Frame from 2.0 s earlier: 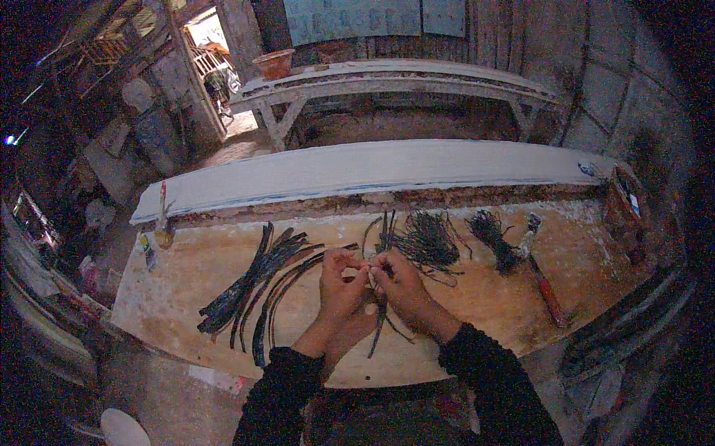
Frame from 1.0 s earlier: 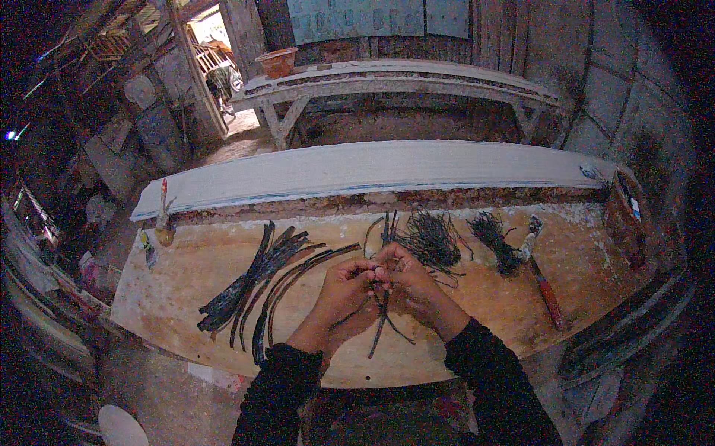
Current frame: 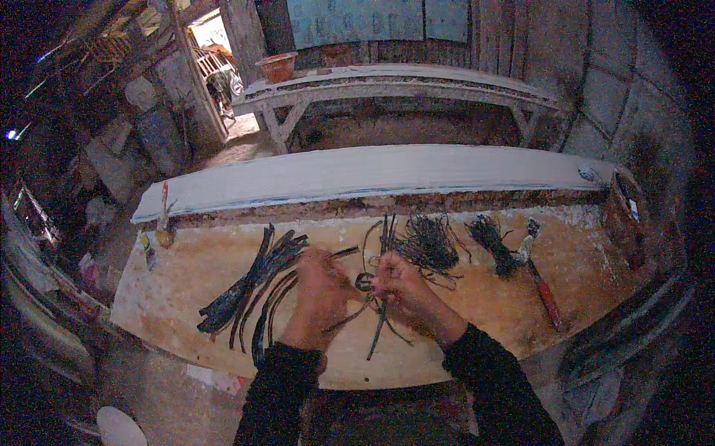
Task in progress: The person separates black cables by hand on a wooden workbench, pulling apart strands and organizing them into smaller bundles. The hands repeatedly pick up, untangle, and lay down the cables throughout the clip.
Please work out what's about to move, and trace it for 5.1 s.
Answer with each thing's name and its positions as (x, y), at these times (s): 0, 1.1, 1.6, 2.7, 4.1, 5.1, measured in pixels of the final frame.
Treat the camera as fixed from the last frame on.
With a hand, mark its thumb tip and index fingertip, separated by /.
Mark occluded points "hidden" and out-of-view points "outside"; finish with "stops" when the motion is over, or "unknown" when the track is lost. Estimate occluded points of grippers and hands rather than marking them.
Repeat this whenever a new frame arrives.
black cable being split into strands: (364, 283) (364, 279) (376, 279) (356, 272) (363, 276) (348, 275)
left hand: (341, 259)/(335, 258) (360, 269)/(361, 272) (370, 282)/(373, 272) (343, 261)/(332, 245) (346, 261)/(345, 258) (337, 255)/(331, 254)
right hand: (370, 276)/(379, 269) (366, 277)/(376, 276) (389, 251)/(389, 249) (370, 285)/(365, 276) (374, 290)/(373, 287) (365, 293)/(365, 291)

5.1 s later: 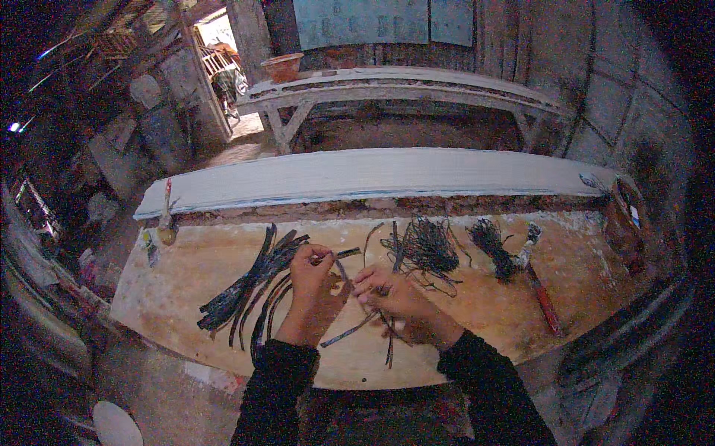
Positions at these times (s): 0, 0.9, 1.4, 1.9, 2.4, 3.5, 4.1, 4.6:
black cable being split into strands: (346, 278) (386, 273) (342, 284) (375, 273) (376, 260) (392, 277) (379, 263) (342, 279)
left hand: (336, 257)/(330, 255) (377, 291)/(373, 290) (336, 254)/(330, 256) (365, 280)/(366, 280) (360, 272)/(354, 274) (386, 302)/(383, 300) (359, 275)/(356, 276) (341, 258)/(333, 259)
right hand: (363, 296)/(363, 293) (398, 249)/(398, 243) (356, 306)/(351, 305) (383, 267)/(387, 263) (394, 255)/(396, 251) (391, 255)/(394, 252) (395, 254)/(398, 247) (350, 309)/(345, 307)

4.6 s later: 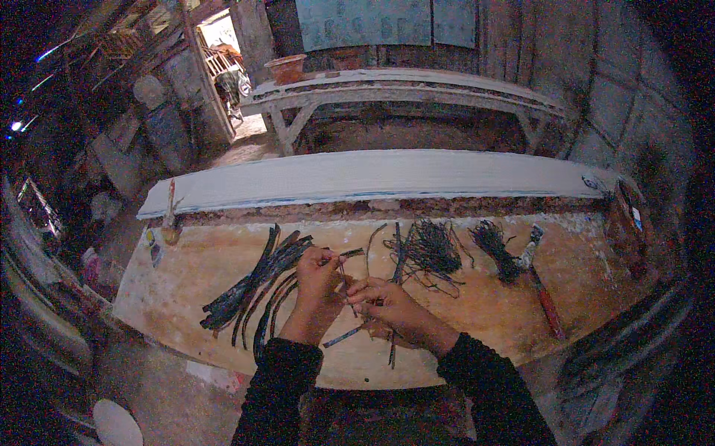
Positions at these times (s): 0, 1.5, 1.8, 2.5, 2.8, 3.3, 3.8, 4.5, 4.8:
black cable being split into strands: (345, 280) (345, 279) (353, 284) (400, 275) (372, 261) (355, 281) (398, 275) (350, 280) (345, 279)
left hand: (344, 259)/(337, 259) (343, 258)/(340, 256) (354, 269)/(351, 265) (393, 299)/(391, 298) (353, 264)/(350, 264) (349, 262)/(344, 262) (396, 304)/(393, 300) (330, 252)/(329, 255) (329, 252)/(328, 254)
right hand: (353, 310)/(348, 308) (350, 314)/(351, 310) (356, 309)/(359, 306) (403, 253)/(405, 250) (392, 265)/(396, 262) (362, 300)/(365, 298) (402, 253)/(402, 249) (358, 297)/(364, 294) (356, 296)/(361, 295)

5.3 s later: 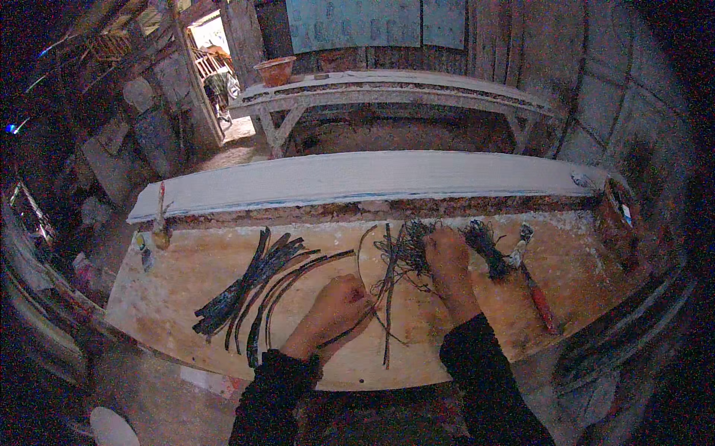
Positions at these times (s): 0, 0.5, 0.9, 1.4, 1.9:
black cable being split into strands: (397, 271) (380, 280) (367, 264) (378, 243) (423, 247)
long black cable strip: (389, 297) (389, 297) (366, 294) (346, 286) (337, 285)
left hand: (373, 300)/(361, 295) (369, 304)/(364, 299) (353, 286)/(347, 275) (333, 268)/(330, 260) (327, 263)/(321, 246)
right hand: (424, 241)/(429, 239) (394, 269)/(386, 253) (383, 270)/(382, 263) (430, 229)/(423, 239) (452, 218)/(445, 221)

